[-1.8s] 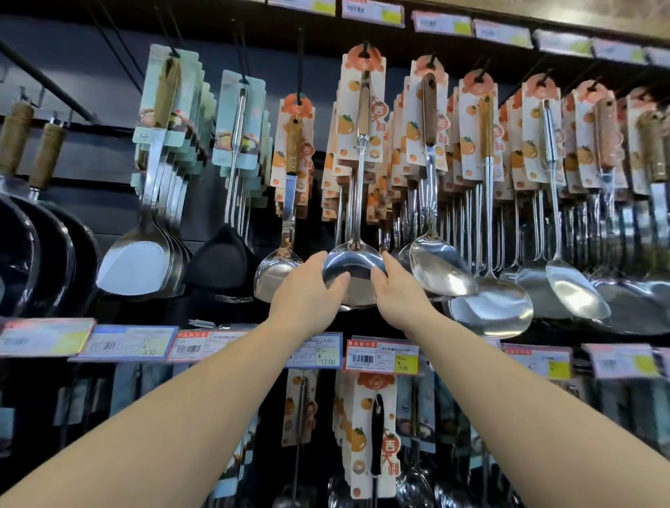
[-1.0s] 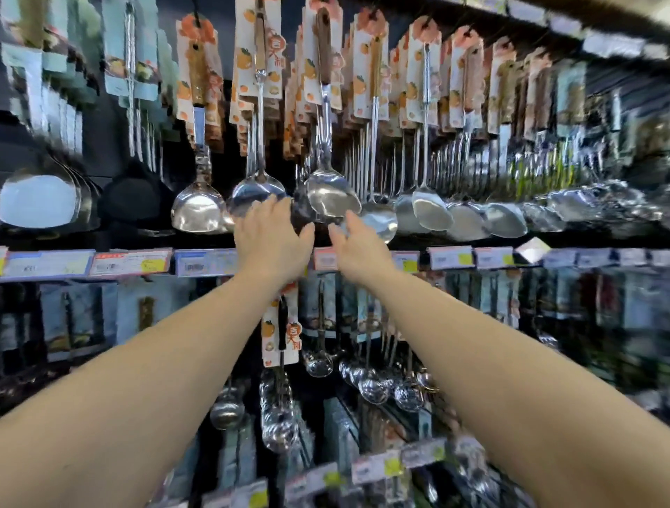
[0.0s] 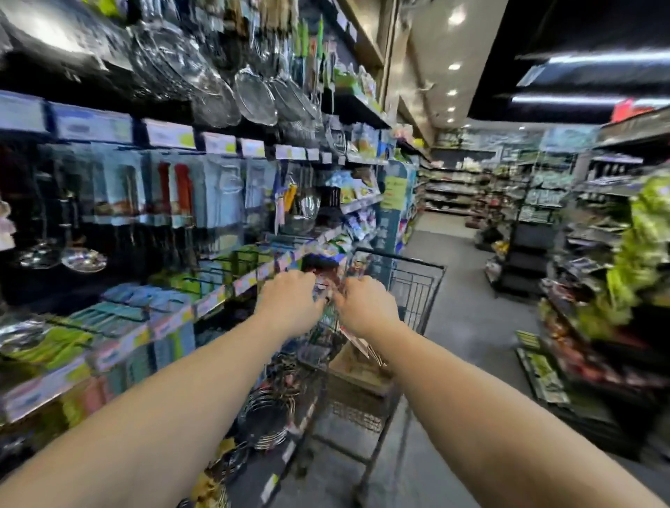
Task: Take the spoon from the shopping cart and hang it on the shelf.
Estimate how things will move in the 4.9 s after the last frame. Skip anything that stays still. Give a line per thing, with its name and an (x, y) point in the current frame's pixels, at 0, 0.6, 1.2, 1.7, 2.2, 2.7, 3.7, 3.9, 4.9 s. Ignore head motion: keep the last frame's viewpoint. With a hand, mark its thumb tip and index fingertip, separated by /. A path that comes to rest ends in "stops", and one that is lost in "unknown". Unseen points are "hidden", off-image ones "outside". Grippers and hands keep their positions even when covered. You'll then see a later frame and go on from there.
steel ladle with orange-print card: hidden hidden (364, 340) (364, 340) (364, 340) (364, 340) (364, 326) (358, 331) (351, 317)
left hand: (326, 295)/(310, 291) (388, 304)/(376, 296) (385, 295)/(375, 291) (369, 307)/(359, 308) (375, 336)/(367, 340) (376, 349)/(366, 352) (378, 339)/(374, 339) (374, 341)/(374, 343) (371, 327)/(372, 329)
right hand: (335, 288)/(347, 287) (392, 303)/(396, 300) (392, 294)/(394, 295) (384, 306)/(383, 308) (386, 336)/(385, 337) (380, 340)/(380, 342) (370, 327)/(372, 331) (383, 336)/(382, 339) (380, 327)/(377, 328)

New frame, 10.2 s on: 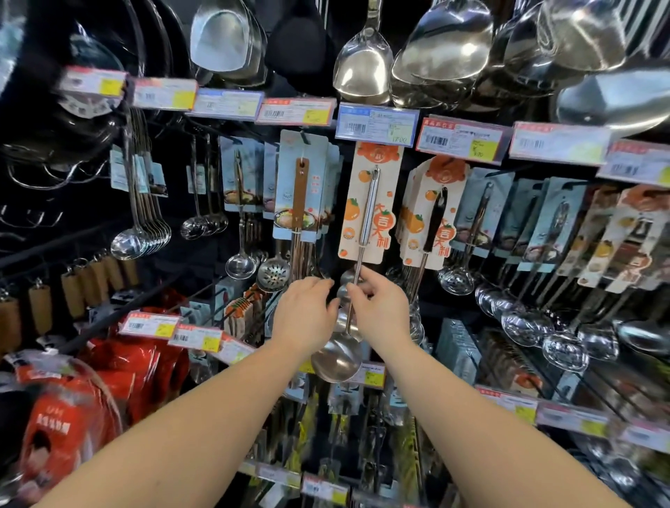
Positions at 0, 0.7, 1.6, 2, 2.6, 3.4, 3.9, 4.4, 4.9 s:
steel ladle with orange-print card: (360, 260) (358, 243) stops
left hand: (336, 294)/(329, 276) (348, 319)/(344, 310) unknown
right hand: (351, 281)/(352, 264) (370, 309)/(378, 293) unknown

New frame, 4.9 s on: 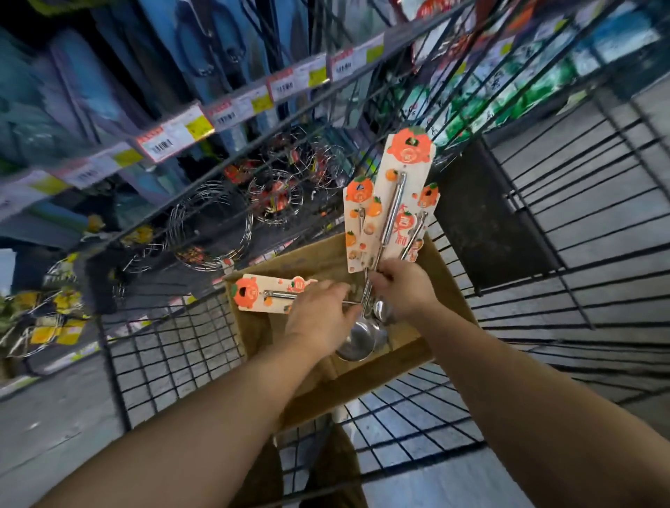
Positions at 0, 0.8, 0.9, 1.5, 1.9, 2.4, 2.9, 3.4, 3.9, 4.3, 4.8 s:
steel ladle with orange-print card: (383, 243) (322, 249) (317, 253) (305, 231) (197, 251) hidden hidden hidden hidden hidden hidden
steel ladle with orange-print card: (408, 249) (396, 265) (396, 266) (402, 272) (335, 272) hidden hidden hidden hidden hidden hidden
left hand: (360, 302)/(349, 282) (301, 305)/(301, 303) (297, 309)/(298, 305) (273, 308)/(275, 303) (169, 392)/(153, 390) unknown
right hand: (371, 271)/(371, 276) (378, 286)/(381, 286) (376, 284)/(376, 283) (382, 297)/(384, 293) (275, 378)/(278, 375) unknown

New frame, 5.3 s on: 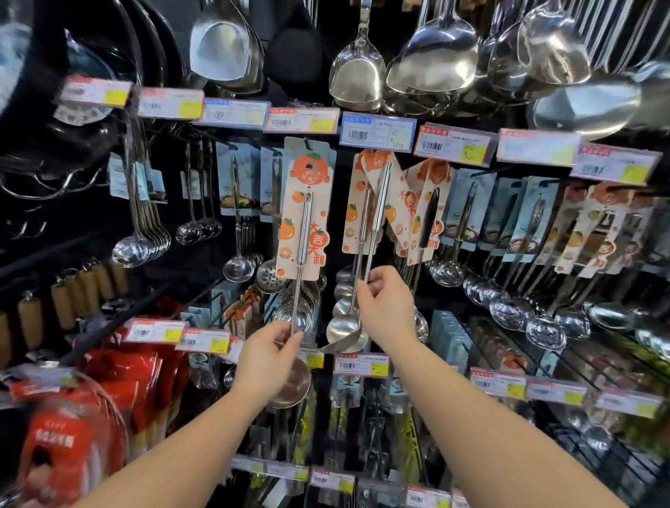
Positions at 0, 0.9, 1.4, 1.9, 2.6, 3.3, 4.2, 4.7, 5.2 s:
steel ladle with orange-print card: (299, 272) (297, 279) (290, 284) (299, 285) (304, 288) (334, 289) (332, 290) (329, 295) (318, 296)
steel ladle with orange-print card: (372, 249) (366, 244) (355, 249) (361, 256) (363, 263) (382, 275) (416, 276) (408, 274) (376, 270)
left hand: (301, 331)/(299, 342) (299, 340)/(297, 350) (294, 341)/(291, 354) (300, 344)/(300, 358) (306, 345)/(303, 360) (326, 343)/(327, 353) (323, 344)/(325, 347) (320, 350)/(316, 371) (311, 349)/(303, 365)
right hand: (361, 277)/(365, 276) (372, 282)/(377, 280) (359, 287)/(362, 281) (362, 290)/(359, 287) (366, 291)/(357, 285) (376, 291)/(365, 287) (396, 290)/(376, 285) (389, 297)/(372, 292) (365, 295)/(357, 291)

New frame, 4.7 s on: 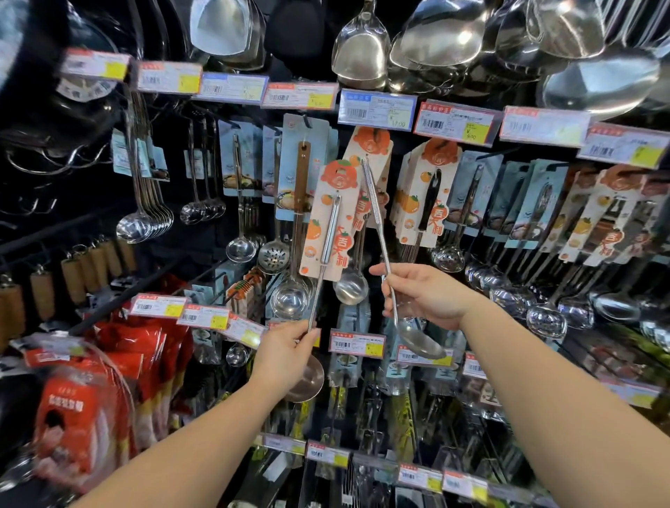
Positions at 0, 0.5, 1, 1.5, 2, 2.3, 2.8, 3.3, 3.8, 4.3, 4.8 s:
steel ladle with orange-print card: (321, 272) (311, 274) (314, 266) (338, 247) (320, 251) (336, 248) (360, 236) (357, 230) (360, 230) (403, 247) hidden
steel ladle with orange-print card: (383, 243) (359, 243) (355, 229) (362, 213) (356, 217) (357, 208) (357, 208) (357, 208) (357, 208) hidden hidden
left hand: (315, 328)/(310, 348) (306, 327)/(298, 343) (312, 323)/(305, 340) (338, 304)/(337, 320) (318, 309)/(318, 321) (332, 307)/(330, 322) (356, 290)/(362, 299) (353, 280)/(347, 295) (360, 286)/(352, 285) (534, 369)/(502, 349) outside
right hand: (384, 278)/(367, 273) (362, 276)/(353, 272) (357, 275)/(368, 259) (369, 237)/(354, 256) (353, 264)/(345, 273) (365, 247)/(348, 261) (364, 243)/(358, 257) (368, 266)/(361, 263) (399, 308)/(392, 306) (643, 403)/(620, 386) outside

